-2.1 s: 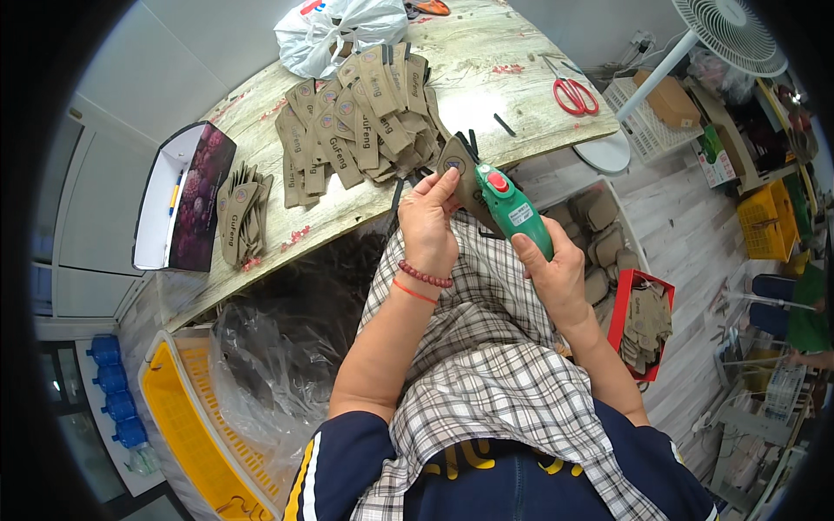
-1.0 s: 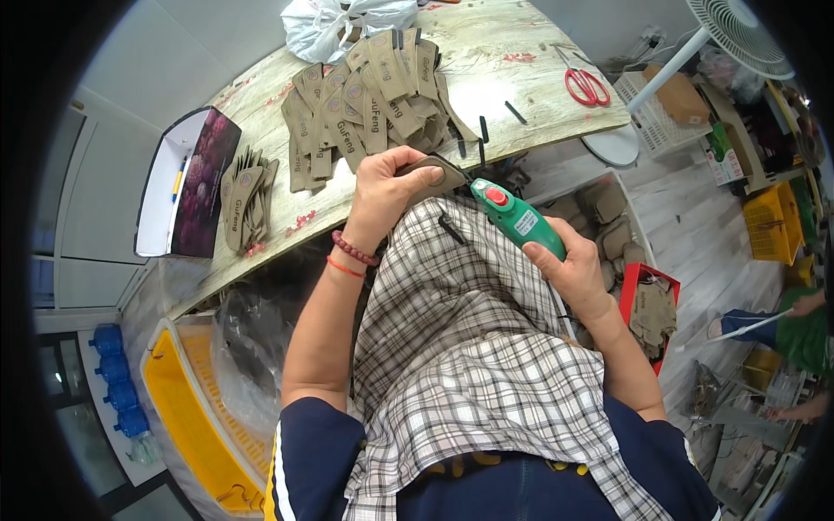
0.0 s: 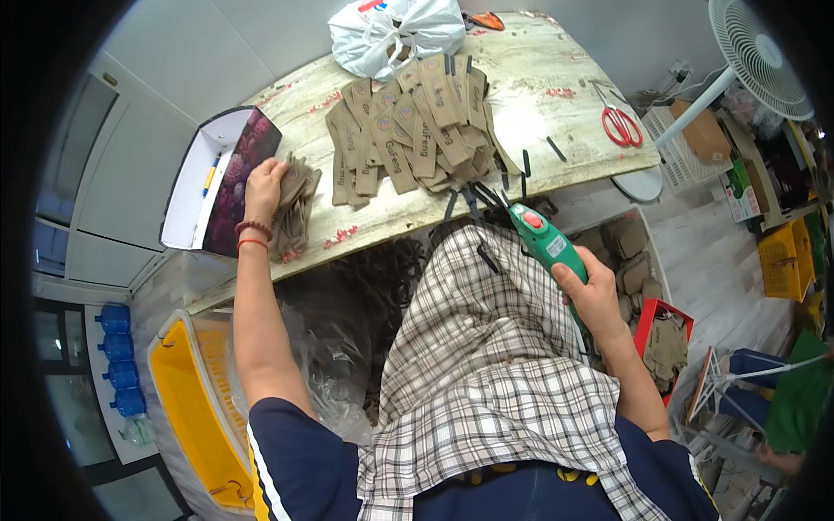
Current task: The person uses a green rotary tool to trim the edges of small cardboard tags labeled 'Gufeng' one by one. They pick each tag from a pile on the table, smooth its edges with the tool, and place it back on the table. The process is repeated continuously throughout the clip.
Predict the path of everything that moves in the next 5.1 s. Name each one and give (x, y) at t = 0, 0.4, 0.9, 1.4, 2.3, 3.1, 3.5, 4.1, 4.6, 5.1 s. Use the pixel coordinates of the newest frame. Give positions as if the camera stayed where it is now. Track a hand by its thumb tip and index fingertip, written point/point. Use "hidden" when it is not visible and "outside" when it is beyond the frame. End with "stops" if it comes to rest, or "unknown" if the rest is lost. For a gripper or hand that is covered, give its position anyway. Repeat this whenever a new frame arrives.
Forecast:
green rotary cutting tool: (547, 244) (555, 244) (542, 239) (517, 239) (544, 241) (557, 236) (549, 253) (537, 258) (550, 244) (543, 253)
brown GuFeng tag: hidden hidden (382, 161) (390, 211) (493, 199) (491, 228) (479, 216) (467, 230) (294, 196) (290, 197)
left hand: (297, 162)/(295, 166) (436, 105)/(422, 110) (380, 128)/(373, 126) (368, 184)/(362, 183) (477, 184)/(466, 185) (484, 199)/(480, 192) (472, 204)/(474, 200) (470, 218)/(472, 215) (292, 167)/(278, 162) (424, 177)/(399, 174)
right hand: (557, 268)/(561, 260) (560, 268)/(563, 261) (549, 263)/(553, 256) (519, 261)/(528, 253) (544, 269)/(552, 253) (557, 267)/(565, 251) (553, 282)/(563, 258) (543, 287)/(551, 265) (557, 268)/(561, 258) (548, 276)/(552, 269)

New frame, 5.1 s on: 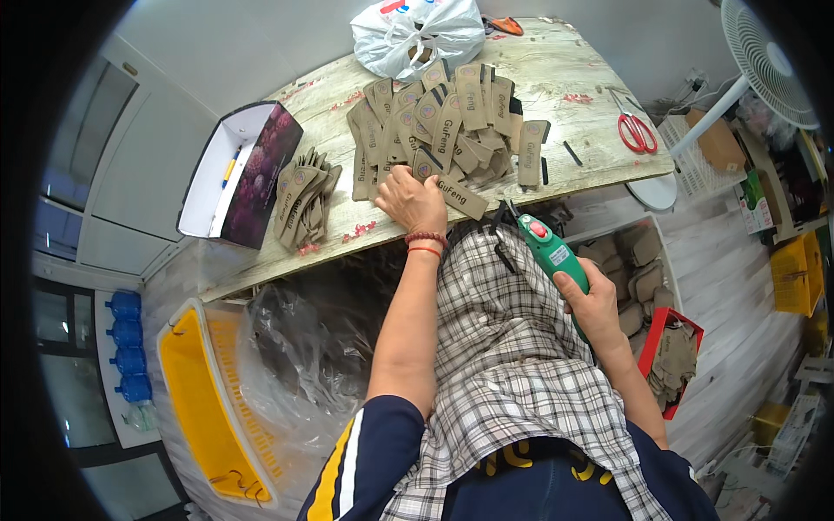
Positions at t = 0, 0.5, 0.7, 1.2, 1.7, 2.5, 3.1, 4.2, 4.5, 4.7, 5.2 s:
green rotary cutting tool: (553, 253) (549, 230) (552, 237) (559, 241) (569, 232) (563, 256) (550, 262) (558, 242) (540, 229) (545, 233) (557, 232)
brown GuFeng tag: (450, 191) (485, 184) (512, 194) (526, 205) (533, 242) (495, 217) (483, 233) (303, 198) stops
brown GuFeng tag: (447, 132) (447, 132) (447, 132) (447, 132) (447, 132) (447, 132) (447, 132) (415, 134) (470, 200) (489, 197) (515, 201)
left hand: (435, 178)/(410, 174) (440, 167)/(435, 165) (468, 175)/(466, 171) (499, 187)/(499, 186) (512, 209)/(513, 206) (488, 208)/(487, 205) (489, 228)/(487, 227) (416, 135)/(406, 131) (447, 177)/(447, 172) (466, 176)/(464, 173) (504, 197)/(505, 193)
right hand: (557, 276)/(562, 269) (553, 258)/(560, 247) (554, 261)/(562, 250) (560, 267)/(566, 256) (570, 259)/(575, 248) (567, 284)/(577, 265) (556, 288)/(563, 266) (562, 266)/(567, 258) (544, 253)/(551, 244) (548, 256)/(554, 248) (559, 256)/(564, 248)

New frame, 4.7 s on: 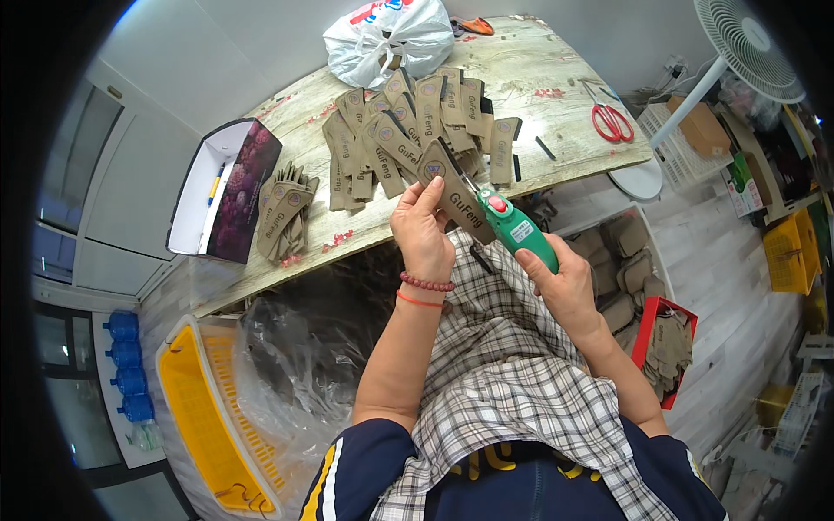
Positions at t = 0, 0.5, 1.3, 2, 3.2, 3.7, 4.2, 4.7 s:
green rotary cutting tool: (517, 231) (529, 228) (537, 228) (523, 260) (522, 242) (518, 229) (532, 228) (534, 229)
brown GuFeng tag: (456, 198) (483, 200) (473, 230) (451, 232) (283, 214) stops
brown GuFeng tag: (397, 141) (397, 141) (397, 141) (397, 141) (405, 155) (457, 186) (486, 202) (474, 227)
left hand: (435, 179)/(433, 176) (474, 197)/(475, 193) (471, 210)/(473, 205) (452, 227)/(454, 222) (394, 144)/(379, 137) (436, 171)/(436, 170) (475, 195)/(478, 192) (465, 201)/(467, 198)
right hand: (521, 253)/(529, 245) (532, 253)/(539, 244) (537, 255)/(545, 244) (531, 287)/(539, 265) (529, 268)/(537, 256) (522, 255)/(531, 242) (532, 254)/(540, 243) (536, 255)/(544, 244)

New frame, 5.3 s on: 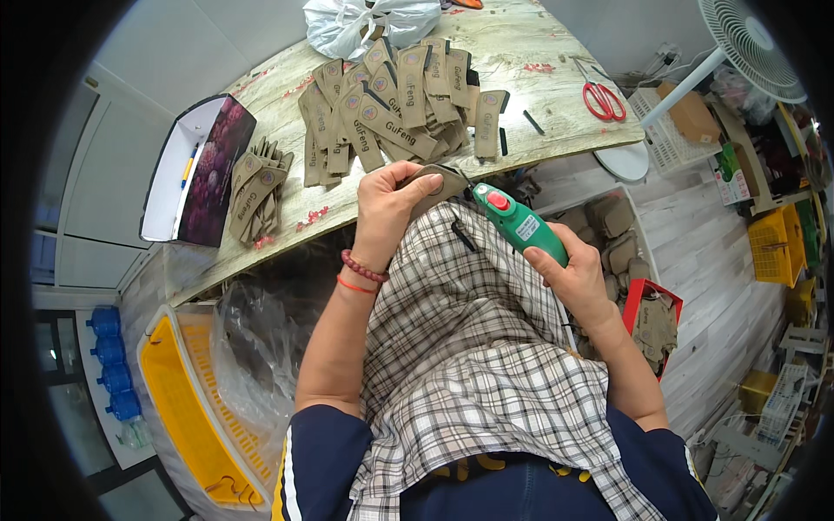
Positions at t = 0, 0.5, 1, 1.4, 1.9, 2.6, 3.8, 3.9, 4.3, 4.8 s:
green rotary cutting tool: (519, 223) (508, 234) (506, 222) (512, 218) (500, 202) (512, 216) (511, 209) (520, 209) (510, 211) (495, 204)
brown GuFeng tag: (437, 185) (428, 202) (279, 172) (254, 194) (254, 194) (254, 194) (254, 194) hidden hidden hidden
brown GuFeng tag: (396, 129) (396, 129) (396, 129) (398, 130) (392, 157) (454, 174) (359, 192) (268, 180) (255, 196) (255, 196)
left hand: (435, 179)/(437, 176) (432, 195)/(432, 192) (290, 160)/(294, 167) (379, 121)/(351, 119) (359, 136)/(355, 133) (433, 158)/(435, 156) (356, 169)/(362, 166) (265, 161)/(273, 156) (340, 120)/(316, 99) (353, 125)/(350, 121)
right hand: (526, 251)/(535, 233) (515, 263)/(524, 240) (513, 248)/(519, 233) (519, 243)/(524, 235) (504, 232)/(515, 216) (512, 242)/(522, 228) (515, 238)/(524, 222) (523, 236)/(529, 224) (516, 236)/(523, 227) (499, 231)/(510, 216)

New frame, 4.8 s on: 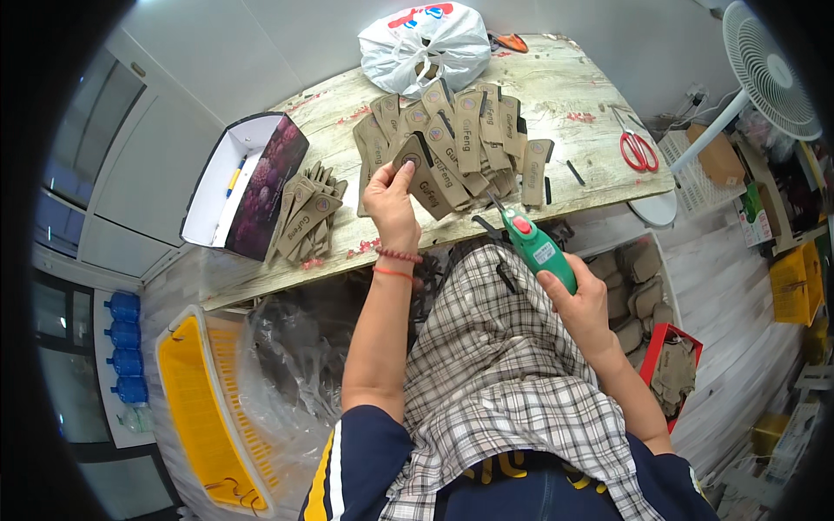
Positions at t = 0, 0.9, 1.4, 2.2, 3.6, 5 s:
green rotary cutting tool: (538, 250) (559, 250) (558, 256) (555, 257) (558, 254) (562, 263)
brown GuFeng tag: (425, 180) (521, 232) (489, 250) (287, 220) (287, 220) hidden
brown GuFeng tag: hidden (442, 171) (442, 171) (442, 171) (511, 218) (315, 204)
left hand: (409, 164)/(406, 160) (507, 220)/(511, 217) (486, 218)/(491, 217) (352, 159)/(339, 142) (498, 207)/(499, 207) (312, 175)/(306, 170)
right hand: (541, 276)/(550, 262) (560, 275)/(566, 264) (560, 283)/(567, 268) (559, 278)/(564, 272) (559, 280)/(565, 267) (564, 288)/(570, 275)

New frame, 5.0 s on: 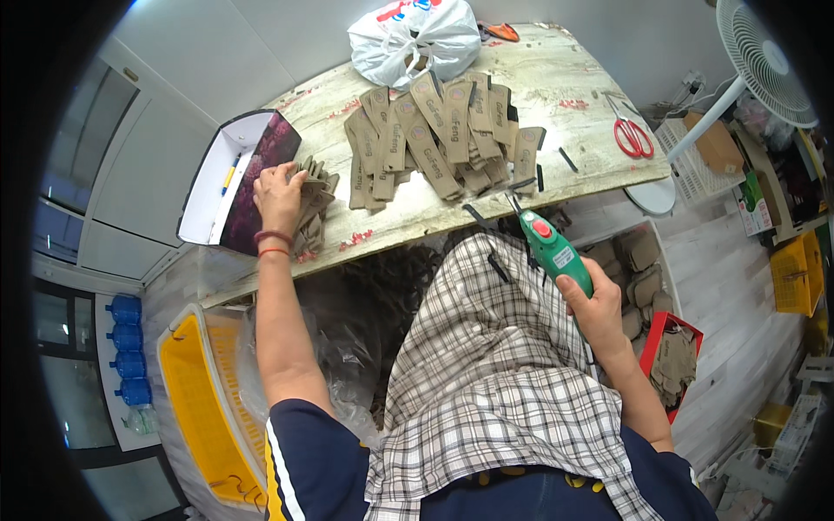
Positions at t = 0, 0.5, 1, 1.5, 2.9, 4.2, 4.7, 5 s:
green rotary cutting tool: (556, 253) (557, 252) (517, 218) (551, 238) (544, 251) (545, 250) (532, 228) (528, 230)
brown GuFeng tag: (308, 198) (292, 214) (292, 214) (292, 214) (292, 214) hidden hidden hidden
brown GuFeng tag: (434, 111) (429, 102) (390, 157) (493, 197) (464, 210) (289, 213) stops
brown GuFeng tag: hidden hidden hidden (419, 152) (419, 152) (419, 152) (429, 163) (466, 189)
left hand: (305, 169)/(299, 165) (431, 98)/(407, 89) (360, 132)/(363, 128) (476, 177)/(474, 180) (466, 205)/(464, 203) (387, 155)/(370, 133) (417, 154)/(411, 147) (443, 168)/(443, 164)
right hand: (559, 278)/(566, 265) (558, 276)/(566, 267) (522, 250)/(535, 230) (553, 268)/(561, 255) (550, 282)/(561, 259) (549, 273)/(556, 262) (537, 256)/(547, 242) (533, 258)/(544, 242)

